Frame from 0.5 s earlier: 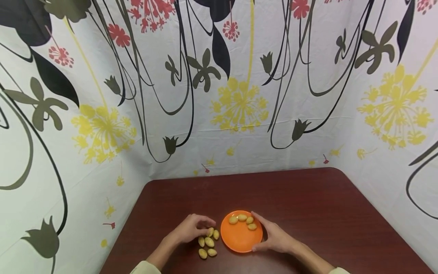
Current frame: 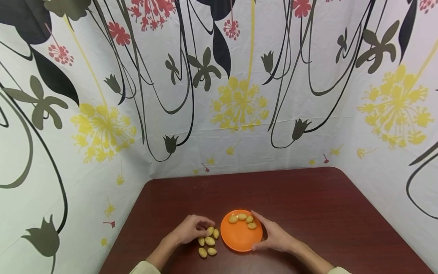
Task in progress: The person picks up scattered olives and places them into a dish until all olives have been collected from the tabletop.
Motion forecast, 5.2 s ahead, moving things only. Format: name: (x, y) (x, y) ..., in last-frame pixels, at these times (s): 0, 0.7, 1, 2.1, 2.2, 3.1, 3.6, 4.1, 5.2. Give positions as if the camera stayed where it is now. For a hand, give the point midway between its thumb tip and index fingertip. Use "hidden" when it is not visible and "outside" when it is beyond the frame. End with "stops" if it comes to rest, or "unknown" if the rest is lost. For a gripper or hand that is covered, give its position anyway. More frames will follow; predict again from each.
yellow-green olive: (210, 231) (210, 230) (210, 228) (231, 224) (233, 224) (242, 225) stops
left hand: (217, 230) (216, 229) (217, 227) (237, 223) (239, 223) (249, 225) (251, 225) (249, 224) (239, 215)

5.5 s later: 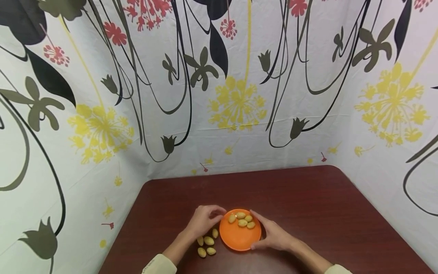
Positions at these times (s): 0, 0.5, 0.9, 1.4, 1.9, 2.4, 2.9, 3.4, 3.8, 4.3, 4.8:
yellow-green olive: (209, 241) (209, 241) (209, 241) (209, 241) (210, 242) (210, 242) (209, 239) (209, 233) (214, 227) (222, 221) (230, 223)
left hand: (229, 215) (221, 222) (217, 228) (214, 235) (214, 238) (214, 239) (213, 236) (214, 230) (218, 225) (227, 220) (234, 221)

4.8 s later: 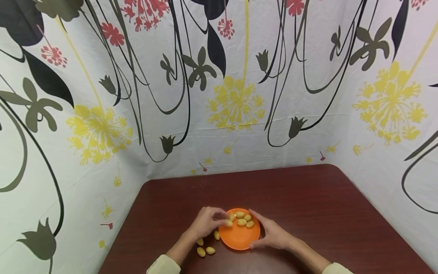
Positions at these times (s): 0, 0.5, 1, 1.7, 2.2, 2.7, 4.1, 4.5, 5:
left hand: (233, 221) (235, 220) (236, 222) (236, 221) (225, 217) (222, 225) (222, 231) stops

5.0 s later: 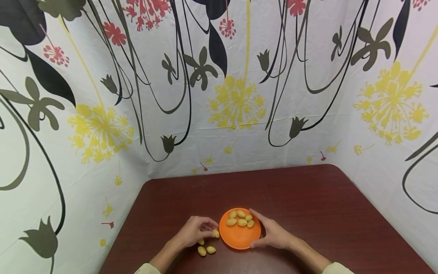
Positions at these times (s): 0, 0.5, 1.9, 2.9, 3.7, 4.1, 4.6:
yellow-green olive: (216, 233) (216, 232) (242, 229) stops
left hand: (221, 231) (221, 230) (243, 232) (241, 229) (221, 227) (211, 231) (206, 236)

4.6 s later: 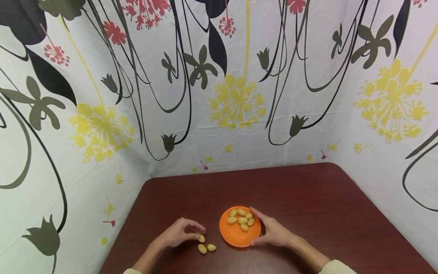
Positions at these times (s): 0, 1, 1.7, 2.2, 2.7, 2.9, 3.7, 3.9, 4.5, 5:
yellow-green olive: (201, 238) (202, 238) (206, 231) (211, 226) (219, 224) (224, 223) (232, 226) stops
left hand: (206, 234) (206, 236) (209, 229) (214, 225) (224, 222) (228, 222) (236, 225) (237, 226) (238, 225) (229, 222)

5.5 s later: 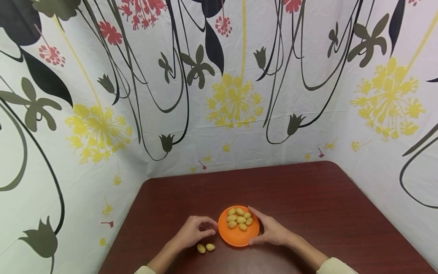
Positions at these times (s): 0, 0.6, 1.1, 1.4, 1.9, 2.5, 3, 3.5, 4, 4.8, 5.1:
yellow-green olive: (210, 247) (210, 247) (211, 249) (210, 249) (210, 250) (215, 240) (224, 234) (232, 234) (232, 232) stops
left hand: (221, 230) (218, 242) (216, 246) (216, 247) (216, 248) (221, 239) (229, 233) (239, 232) (239, 231) (229, 225) (223, 228)

